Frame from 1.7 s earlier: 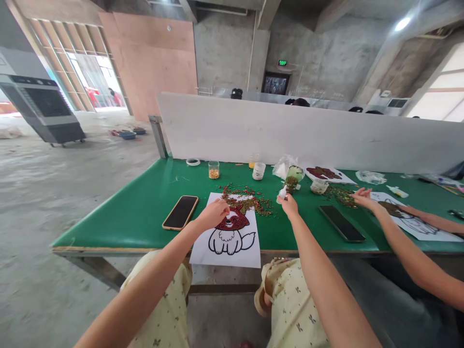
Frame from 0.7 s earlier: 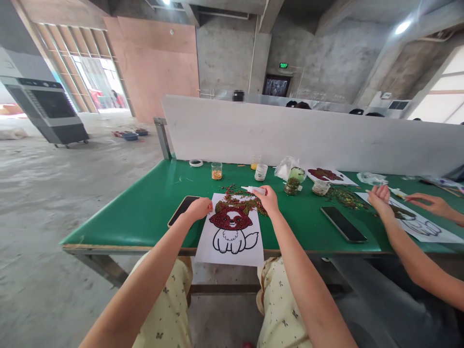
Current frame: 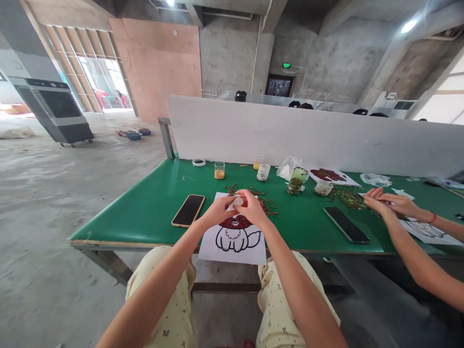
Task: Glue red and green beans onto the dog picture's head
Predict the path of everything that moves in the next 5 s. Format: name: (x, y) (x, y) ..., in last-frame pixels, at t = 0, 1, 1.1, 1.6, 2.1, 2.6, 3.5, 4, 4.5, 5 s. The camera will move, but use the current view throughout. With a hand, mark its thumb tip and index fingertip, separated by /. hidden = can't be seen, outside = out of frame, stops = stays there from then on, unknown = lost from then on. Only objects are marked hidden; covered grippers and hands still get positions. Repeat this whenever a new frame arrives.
left hand: (236, 209)/(240, 203) (244, 206)/(243, 203) (244, 207)/(244, 204) (242, 209)/(242, 206) (242, 211)/(241, 208) (241, 211)/(241, 209) (241, 211)/(240, 209) (243, 209)/(240, 208) (240, 200)/(242, 205) (245, 211)/(246, 205)
right hand: (237, 205)/(237, 194) (233, 212)/(231, 198) (233, 212)/(232, 199) (232, 212)/(232, 203) (232, 214)/(232, 204) (231, 214)/(232, 206) (231, 212)/(232, 206) (231, 211)/(233, 207) (241, 194)/(232, 197) (239, 202)/(235, 198)

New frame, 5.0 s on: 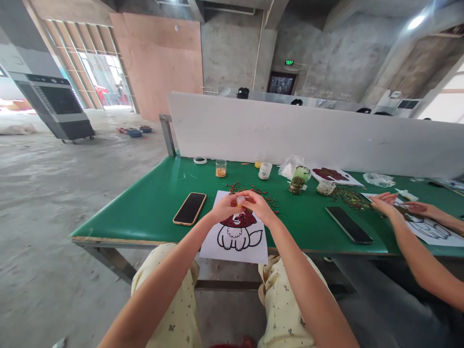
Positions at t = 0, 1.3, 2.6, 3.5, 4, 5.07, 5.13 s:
right hand: (241, 200)/(237, 196) (236, 213)/(235, 200) stops

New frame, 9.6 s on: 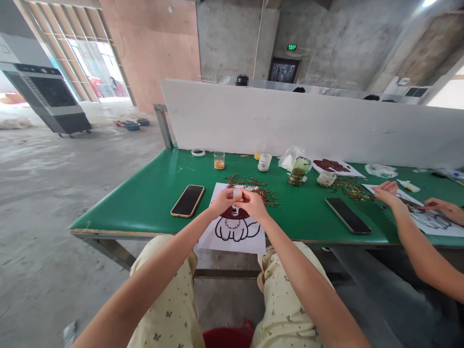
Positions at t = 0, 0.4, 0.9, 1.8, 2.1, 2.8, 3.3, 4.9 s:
small white glue bottle with yellow label: (237, 195) (238, 196) (238, 197) (241, 199) (241, 199) (238, 197) (236, 193) (226, 185)
left hand: (244, 201)/(243, 194) (244, 202)/(242, 195) (243, 205)/(242, 200) (241, 207)/(244, 204) (241, 207)/(244, 204) (241, 204)/(243, 199) (243, 198)/(242, 192) (225, 176)/(228, 179)
right hand: (234, 205)/(232, 192) (234, 206)/(232, 193) (235, 209)/(233, 198) (238, 212)/(234, 201) (237, 212)/(233, 201) (235, 209)/(231, 195) (235, 206)/(235, 184) (237, 195)/(237, 199)

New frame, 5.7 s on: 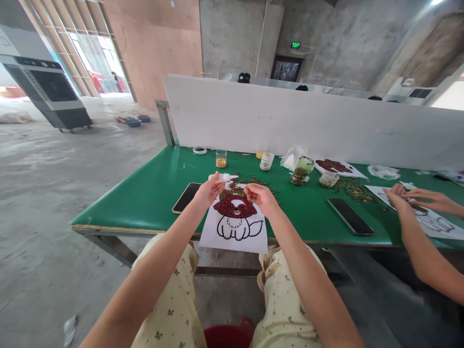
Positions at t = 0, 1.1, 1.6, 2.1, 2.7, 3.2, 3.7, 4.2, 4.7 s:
small white glue bottle with yellow label: (223, 178) (223, 178) (223, 178) (223, 178) (223, 178) (224, 179) (225, 180) (232, 186) (231, 186)
left hand: (219, 172)/(219, 178) (218, 171)/(218, 177) (219, 172)/(220, 176) (219, 173)/(220, 177) (220, 172)/(220, 177) (220, 173)/(220, 178) (221, 173)/(221, 179) (229, 182)/(231, 183) (230, 184)/(232, 184)

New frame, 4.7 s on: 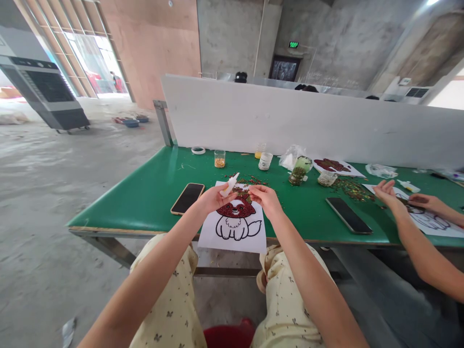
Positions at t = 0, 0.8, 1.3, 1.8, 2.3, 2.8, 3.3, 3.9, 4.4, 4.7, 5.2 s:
small white glue bottle with yellow label: (229, 187) (223, 186) (215, 186) stops
left hand: (228, 184)/(231, 184) (230, 194)/(223, 188) (218, 193)/(214, 189) (219, 196)/(211, 180) (240, 205)/(247, 202) (238, 202)/(242, 196) (236, 202)/(240, 196) (232, 198)/(233, 199) (231, 195)/(232, 197) (230, 196)/(233, 197) (236, 198)/(243, 198)
right hand: (248, 188)/(249, 189) (248, 189)/(247, 188) (249, 192)/(245, 189) (249, 187)/(241, 186) (242, 192)/(237, 183) (238, 195)/(235, 185) (238, 195)/(238, 180) (234, 197)/(235, 186) (238, 197)/(239, 186) stops

